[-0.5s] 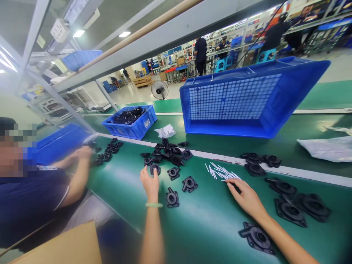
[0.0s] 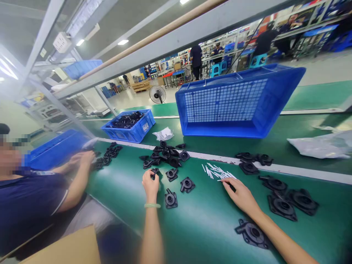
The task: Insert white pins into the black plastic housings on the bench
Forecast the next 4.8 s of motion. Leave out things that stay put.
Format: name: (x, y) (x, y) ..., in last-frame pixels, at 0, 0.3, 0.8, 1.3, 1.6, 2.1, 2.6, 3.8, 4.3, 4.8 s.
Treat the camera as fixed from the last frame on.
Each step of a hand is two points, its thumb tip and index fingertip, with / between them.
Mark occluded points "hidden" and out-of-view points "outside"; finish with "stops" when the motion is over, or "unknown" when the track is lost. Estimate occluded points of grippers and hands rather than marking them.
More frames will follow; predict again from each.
black plastic housing: (156, 175) (159, 174) (155, 170) (173, 173) (205, 187) (213, 198) (218, 205) (219, 207) stops
white pin: hidden hidden hidden hidden (231, 191) (226, 201) (236, 207) (227, 209) stops
left hand: (155, 175)/(154, 175) (159, 173)/(156, 170) (155, 171)/(154, 169) (170, 172)/(175, 169) (199, 180)/(214, 184) (207, 189)/(221, 196) (213, 193)/(227, 202) (215, 195)/(225, 201) (216, 197)/(226, 201) (218, 199)/(224, 198)
right hand: (224, 183)/(221, 182) (224, 183)/(221, 182) (235, 179)/(230, 178) (225, 186)/(225, 189) (236, 193)/(235, 197) (229, 205)/(226, 201) (237, 206)/(236, 207) (231, 212)/(230, 214) (230, 212)/(230, 215) (229, 210)/(227, 214)

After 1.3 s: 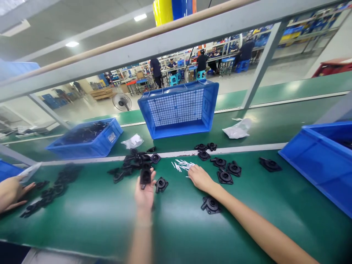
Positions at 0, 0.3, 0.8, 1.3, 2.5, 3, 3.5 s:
black plastic housing: (145, 177) (175, 180) (182, 188) (186, 191) stops
white pin: hidden (194, 177) (191, 186) (197, 187) (192, 191) stops
left hand: (142, 177)/(147, 171) (170, 176)/(181, 175) (177, 181)/(188, 183) (181, 183)/(192, 187) (182, 184)/(191, 186) (183, 185)/(192, 186) (185, 186)/(189, 184)
right hand: (190, 175)/(190, 177) (197, 177)/(196, 180) (193, 188)/(191, 186) (197, 186)/(198, 187) (194, 193)/(194, 195) stops

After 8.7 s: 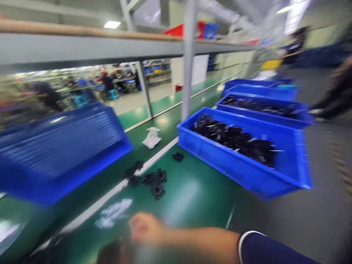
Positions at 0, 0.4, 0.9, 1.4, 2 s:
white pin: hidden (129, 231) (125, 251) (126, 250) (129, 249)
left hand: (119, 229)/(124, 221) (110, 254)/(117, 244) (110, 254)/(118, 246) (110, 255)/(118, 249) (116, 253)/(121, 248)
right hand: (128, 244)/(127, 229) (128, 241)/(127, 227) (129, 250)/(127, 257) (130, 250)/(127, 256) (130, 250)/(131, 257)

